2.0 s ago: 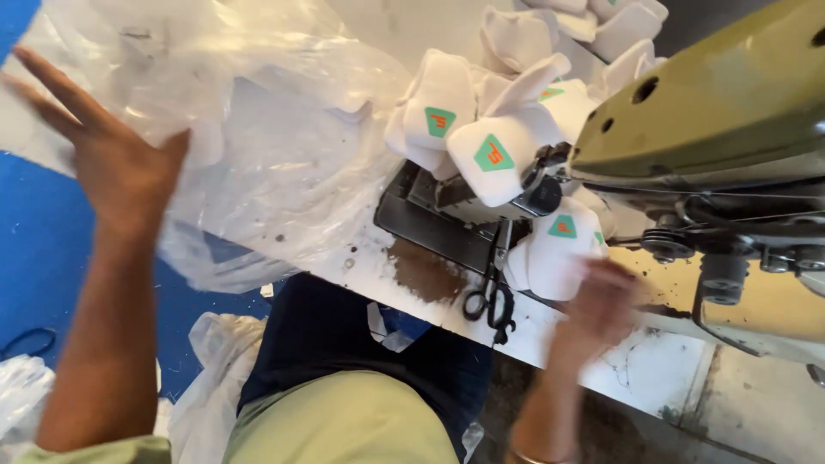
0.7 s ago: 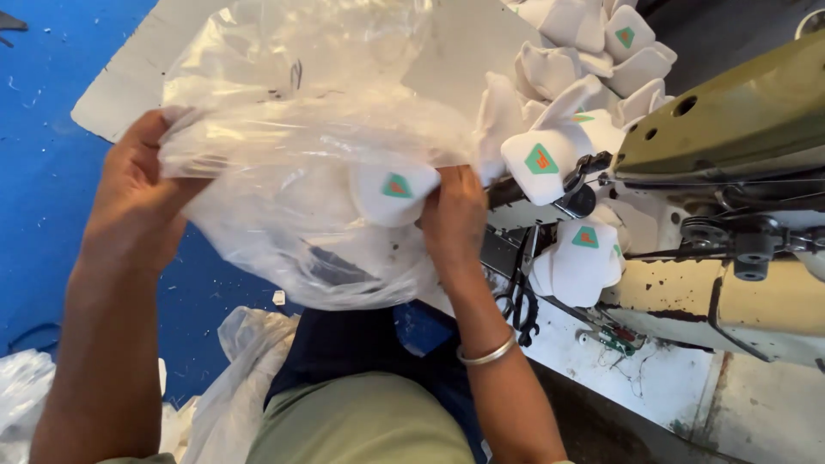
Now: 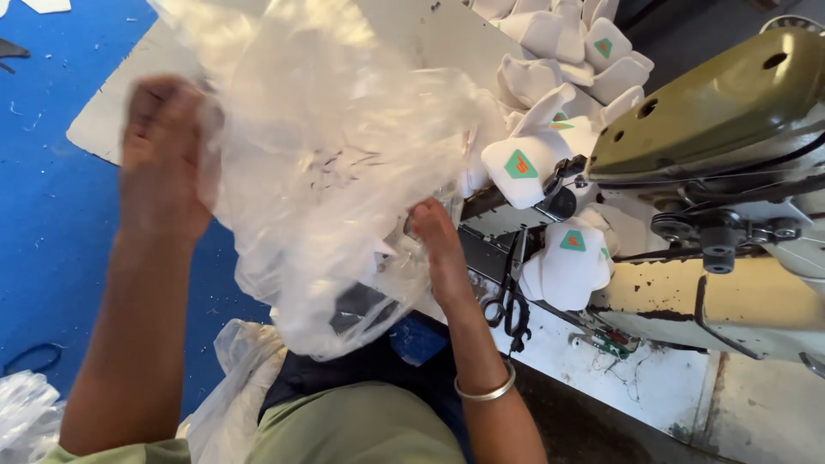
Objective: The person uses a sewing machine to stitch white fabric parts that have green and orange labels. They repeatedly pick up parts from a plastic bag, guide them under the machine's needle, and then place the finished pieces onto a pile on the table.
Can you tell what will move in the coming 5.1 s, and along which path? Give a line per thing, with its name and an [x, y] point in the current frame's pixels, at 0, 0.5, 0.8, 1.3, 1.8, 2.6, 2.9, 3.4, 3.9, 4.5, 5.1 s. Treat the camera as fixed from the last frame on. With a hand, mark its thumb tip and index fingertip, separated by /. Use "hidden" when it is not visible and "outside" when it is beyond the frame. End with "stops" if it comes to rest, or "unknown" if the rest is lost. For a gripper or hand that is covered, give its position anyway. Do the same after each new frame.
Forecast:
clear plastic bag: [329, 174] [340, 168] [350, 187] [362, 188] [364, 211] [370, 166] [331, 163] [303, 121] [322, 119] [292, 140] [328, 173]
bunch of white fabric pieces: [353, 221] [341, 239] [328, 251] [329, 260] [330, 249] [311, 215] [304, 202] [355, 164] [365, 178] [348, 189] [373, 189]
left hand: [203, 106]/[198, 103] [131, 53]/[140, 67] [187, 87]/[196, 80] [164, 100]/[170, 108] [184, 109]/[193, 115] outside [203, 239]/[150, 199] [271, 189]/[245, 151] [330, 178]/[311, 141] [289, 159]/[297, 136] [343, 244]/[323, 202]
right hand: [410, 226]/[398, 210] [401, 222]/[394, 194] [397, 225]/[390, 198] [414, 231]/[405, 210] [394, 231]/[382, 205] [297, 252]/[308, 205] [286, 222]/[297, 174] [403, 139]/[403, 137] [381, 157]/[388, 129] [376, 175]/[366, 155] [367, 210]/[360, 198]

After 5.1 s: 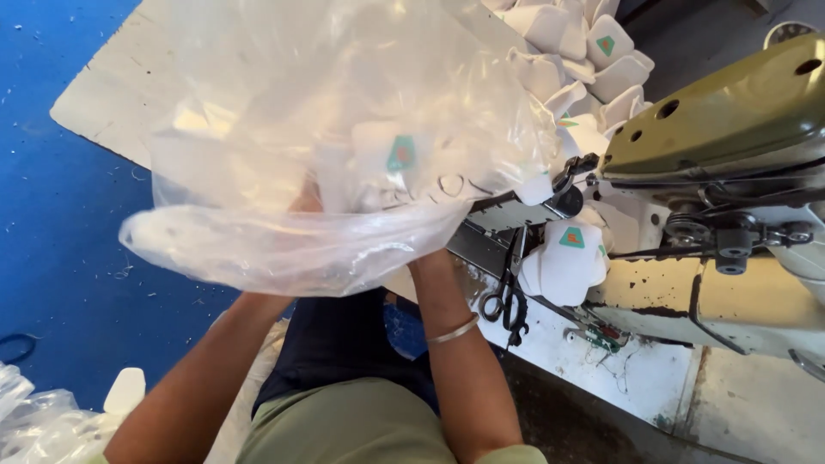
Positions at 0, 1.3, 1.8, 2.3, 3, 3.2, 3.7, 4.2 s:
clear plastic bag: [335, 148] [321, 128] [145, 115] hidden hidden hidden hidden hidden
bunch of white fabric pieces: [380, 168] [422, 282] [431, 267] [347, 129] [368, 100] [346, 89] [326, 101] [326, 101]
white fabric piece with green label: hidden hidden hidden hidden hidden hidden [346, 71] [465, 234]
white fabric piece with green label: hidden hidden hidden [363, 111] [334, 95] [305, 85] [295, 88] [295, 88]
white fabric piece with green label: hidden hidden hidden hidden [418, 124] [397, 111] [374, 138] [374, 138]
left hand: [350, 219]/[332, 176] [305, 93]/[242, 34] [94, 116]/[63, 110] unknown
right hand: [372, 189]/[365, 177] [461, 296]/[422, 265] [464, 285]/[434, 262] [345, 136]/[400, 129] [444, 129]/[461, 115] [444, 168]/[455, 146] [434, 305]/[429, 297] [476, 281]/[483, 253]

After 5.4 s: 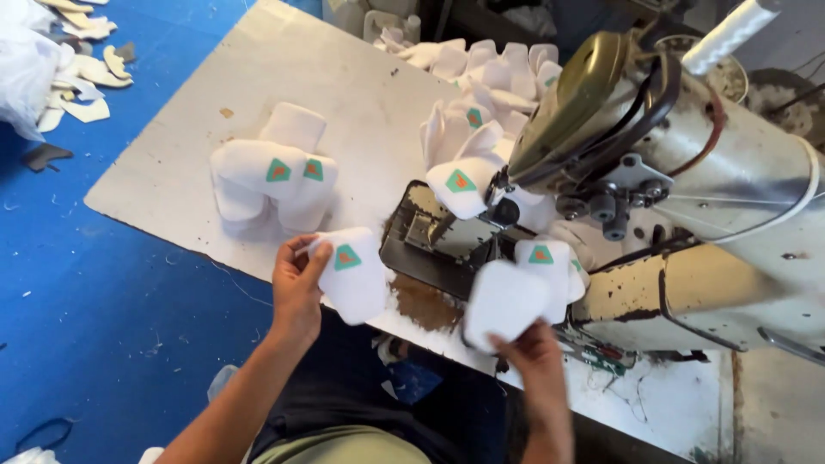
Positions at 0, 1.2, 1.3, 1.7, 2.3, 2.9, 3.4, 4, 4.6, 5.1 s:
white fabric piece with green label: [351, 273] [550, 339] [555, 338] [576, 332] [552, 341] stops
plain white fabric piece: [505, 304] [529, 274] stops
white fabric piece with green label: [258, 168] [258, 168] [258, 168] [258, 168] [256, 167] [351, 277] [404, 313] [444, 230] [448, 190] [457, 180]
left hand: [325, 251]/[318, 239] [444, 334]/[444, 316] [434, 332]/[434, 314] [387, 312]/[391, 299] [263, 171]/[267, 128] [337, 264]/[334, 246] [397, 300]/[401, 275] [472, 259]/[473, 207] [457, 213]/[471, 167] [458, 188]/[481, 154]
right hand: [492, 341]/[509, 314] [558, 334]/[602, 340] [557, 335]/[608, 343] [524, 312]/[550, 309] [455, 326]/[461, 320] [413, 330]/[412, 316] [432, 324]/[431, 316] [479, 230]/[491, 226] [676, 284]/[697, 294] [481, 198]/[494, 217]

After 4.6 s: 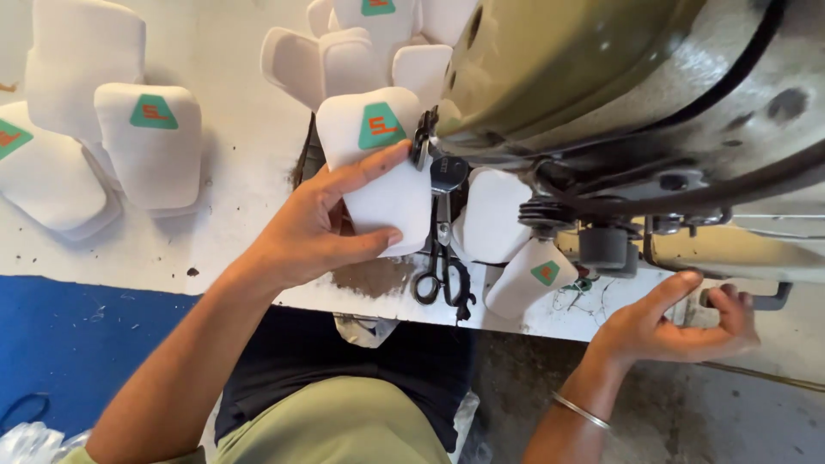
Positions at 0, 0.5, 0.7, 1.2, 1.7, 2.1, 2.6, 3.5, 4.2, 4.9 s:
plain white fabric piece: [495, 215] [495, 215] [495, 215] [495, 215] [495, 215] [495, 215] [475, 238] [492, 242] stops
white fabric piece with green label: [378, 168] [390, 142] [383, 135] [355, 143] [371, 180] [385, 149] [381, 138] [381, 138] [381, 138] hidden
white fabric piece with green label: [151, 146] [151, 146] [151, 146] [151, 146] [151, 146] [151, 146] [151, 146] [318, 291] [377, 246] [375, 186]
left hand: [394, 237]/[404, 148] [386, 200]/[418, 117] [388, 182]/[417, 112] [360, 178]/[339, 133] [390, 252]/[378, 202] [405, 191]/[399, 134] [339, 219]/[321, 170] [282, 306]/[278, 272] [413, 327]/[411, 262] [413, 259]/[400, 161]
right hand: [709, 277]/[738, 291] [429, 192]/[453, 216] [425, 188]/[454, 215] [424, 191]/[457, 216] [422, 202]/[456, 219] [770, 291]/[790, 316] [504, 198]/[516, 187] [350, 313]/[345, 290] [426, 263]/[425, 241] [751, 287]/[785, 304]

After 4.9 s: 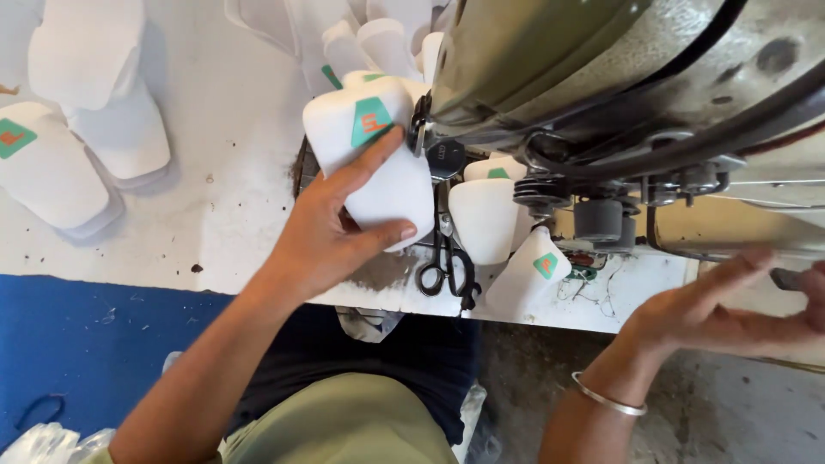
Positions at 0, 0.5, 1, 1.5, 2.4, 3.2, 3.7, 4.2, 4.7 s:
white fabric piece with green label: [374, 161] [375, 153] [390, 117] [341, 118] [361, 139] [375, 117] stops
white fabric piece with green label: [46, 165] [46, 165] [46, 165] [46, 165] [46, 165] [49, 177] [290, 286] [380, 239] [381, 169]
left hand: [412, 231]/[396, 130] [412, 227]/[404, 119] [401, 187]/[419, 81] [395, 183]/[369, 105] [387, 189]/[381, 142] [31, 193]/outside [248, 301]/[239, 257] [416, 320]/[416, 249] [408, 237]/[406, 143]
right hand: [763, 256]/[800, 272] [690, 246]/[734, 256] [433, 185]/[448, 194] [430, 163]/[456, 188] [483, 198]/[519, 199] [511, 266]/[524, 246] [321, 308]/[314, 283] [430, 247]/[433, 226] [759, 257]/[815, 276]

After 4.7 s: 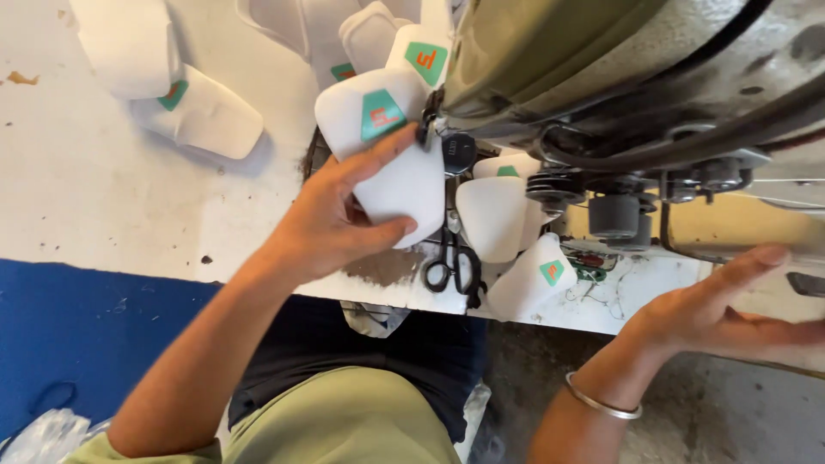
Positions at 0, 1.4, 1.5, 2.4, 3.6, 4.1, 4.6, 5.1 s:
white fabric piece with green label: [384, 157] [348, 116] [347, 142] [378, 124] [369, 132] stops
white fabric piece with green label: [126, 45] [126, 45] [126, 45] [126, 45] [359, 294] [353, 282] [333, 277] [333, 270]
left hand: [410, 226]/[410, 129] [345, 146]/[326, 104] [345, 165]/[330, 126] [381, 148]/[388, 107] [324, 314]/[356, 283] [333, 337]/[356, 274] [326, 336]/[343, 287] [325, 327]/[341, 296]
right hand: [763, 256]/[819, 277] [434, 168]/[465, 194] [439, 168]/[465, 195] [717, 265]/[758, 291] [398, 275]/[367, 269] [394, 295]/[372, 283] [364, 363]/[364, 337] [361, 348]/[359, 333]

